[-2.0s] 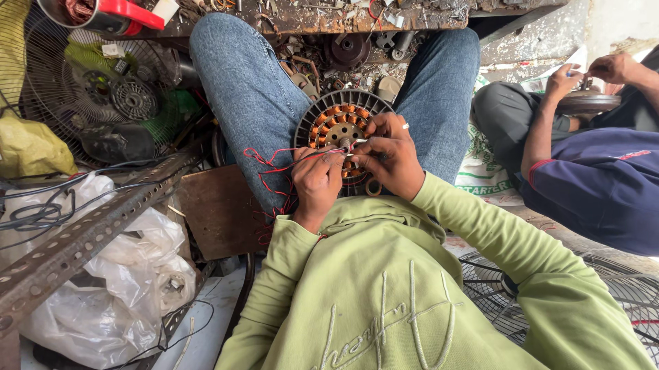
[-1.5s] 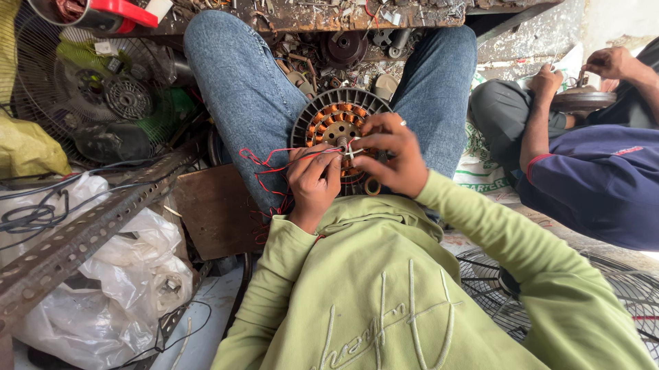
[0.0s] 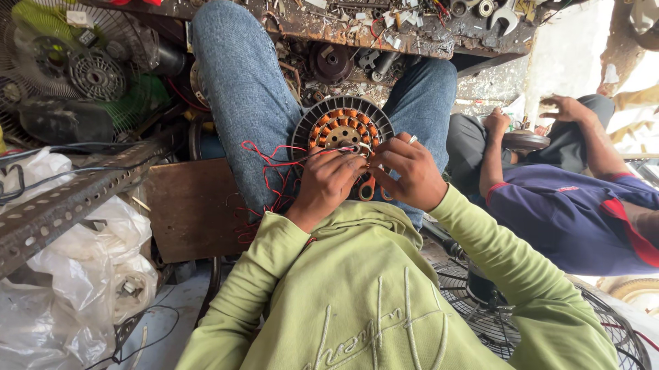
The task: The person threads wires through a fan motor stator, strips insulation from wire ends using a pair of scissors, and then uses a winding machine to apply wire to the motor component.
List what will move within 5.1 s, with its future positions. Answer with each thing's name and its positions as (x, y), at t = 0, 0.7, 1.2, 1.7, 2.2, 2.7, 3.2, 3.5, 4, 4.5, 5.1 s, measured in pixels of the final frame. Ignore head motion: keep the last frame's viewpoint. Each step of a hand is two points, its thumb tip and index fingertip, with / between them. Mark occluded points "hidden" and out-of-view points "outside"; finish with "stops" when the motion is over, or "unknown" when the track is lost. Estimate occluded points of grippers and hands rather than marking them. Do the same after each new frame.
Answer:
red and black lead wires: (297, 160) (291, 162) (290, 162) (291, 163) (292, 162) (292, 163) (289, 164) (280, 156) (294, 167) stops
right hand: (372, 173)/(372, 165) (377, 182)/(382, 167) (380, 174)/(378, 168) (376, 162)/(374, 158) (377, 157)/(379, 156) (377, 159)/(380, 158) (375, 160)/(375, 162) (375, 188)/(370, 178) (378, 168)/(378, 163) (382, 167)/(381, 161) (387, 170)/(384, 158)

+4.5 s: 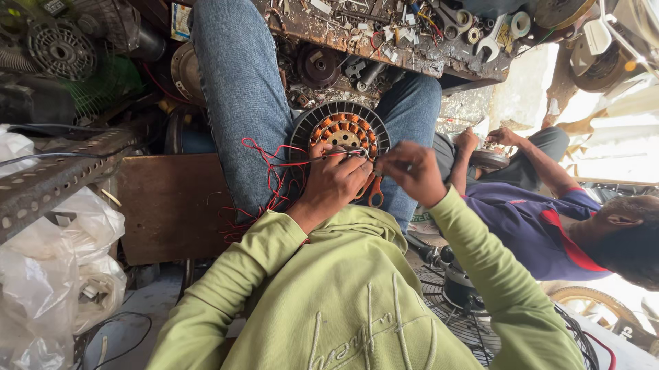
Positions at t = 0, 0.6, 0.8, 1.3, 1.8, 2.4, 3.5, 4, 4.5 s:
right hand: (380, 167)/(380, 162) (387, 171)/(387, 159) (381, 175)/(378, 167) (381, 176)/(380, 170) (379, 177)/(378, 170) (382, 174)/(379, 171) (380, 181)/(381, 176) (383, 175)/(380, 173) (380, 175)/(372, 179)

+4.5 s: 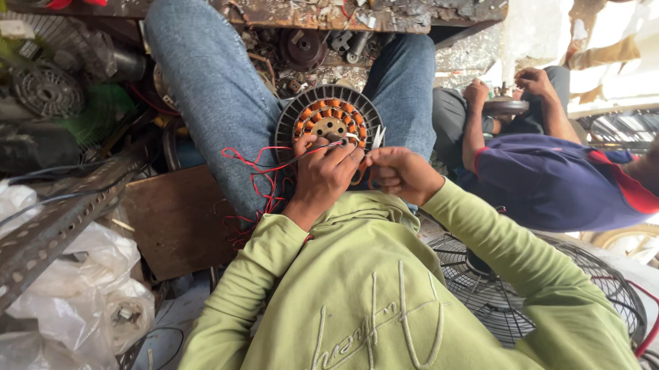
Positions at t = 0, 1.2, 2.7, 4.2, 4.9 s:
red and black lead wires: (277, 166) (281, 166) (284, 167) (290, 161) (289, 161)

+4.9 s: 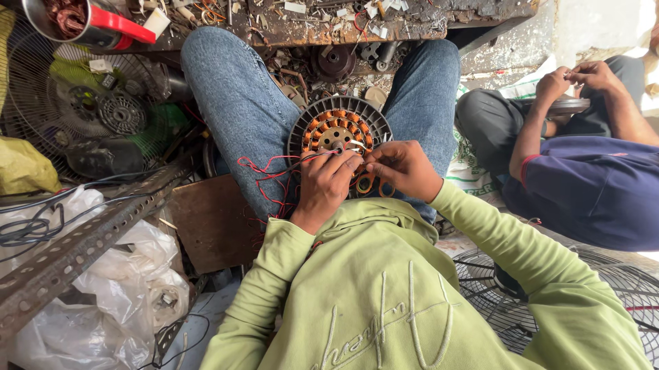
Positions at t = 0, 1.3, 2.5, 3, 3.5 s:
left hand: (352, 167)/(359, 157) (351, 169)/(357, 156) (339, 168)/(342, 162) (340, 159)/(345, 153) (340, 157)/(342, 154)
right hand: (370, 168)/(369, 164) (371, 164)/(375, 165) (361, 173)/(366, 158) (349, 171)/(356, 164) (349, 173)/(351, 161)

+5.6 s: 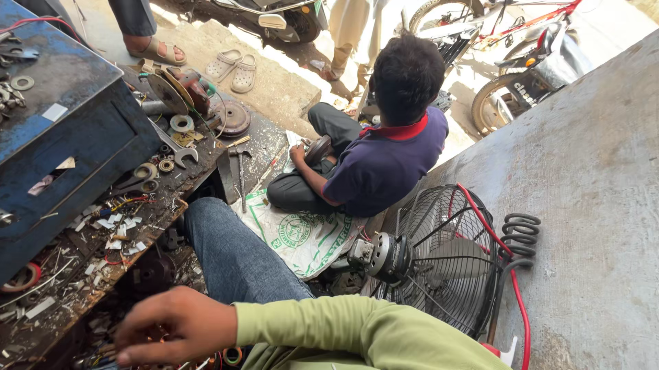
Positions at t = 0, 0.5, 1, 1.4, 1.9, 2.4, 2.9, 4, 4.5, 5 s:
right hand: (129, 358)/(132, 346) (192, 356)/(181, 347) (188, 346)/(178, 341) (196, 335)/(179, 337) (188, 353)/(183, 342) (203, 339)/(197, 336) (201, 342)/(200, 333) (199, 356)/(192, 347) (206, 349)/(202, 341) (198, 360)/(192, 342)

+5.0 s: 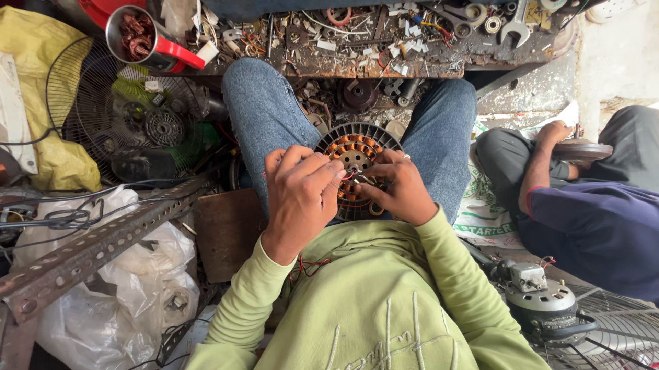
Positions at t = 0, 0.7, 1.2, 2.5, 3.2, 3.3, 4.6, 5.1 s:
red and black lead wires: (314, 185) (303, 172) (312, 180) (303, 176) stops
left hand: (342, 172)/(340, 164) (353, 200)/(340, 196) (342, 171)/(344, 172) (349, 196)/(350, 190) (352, 188)/(352, 180) (351, 188)/(351, 177) (352, 182)/(349, 179) (347, 189)/(350, 179)

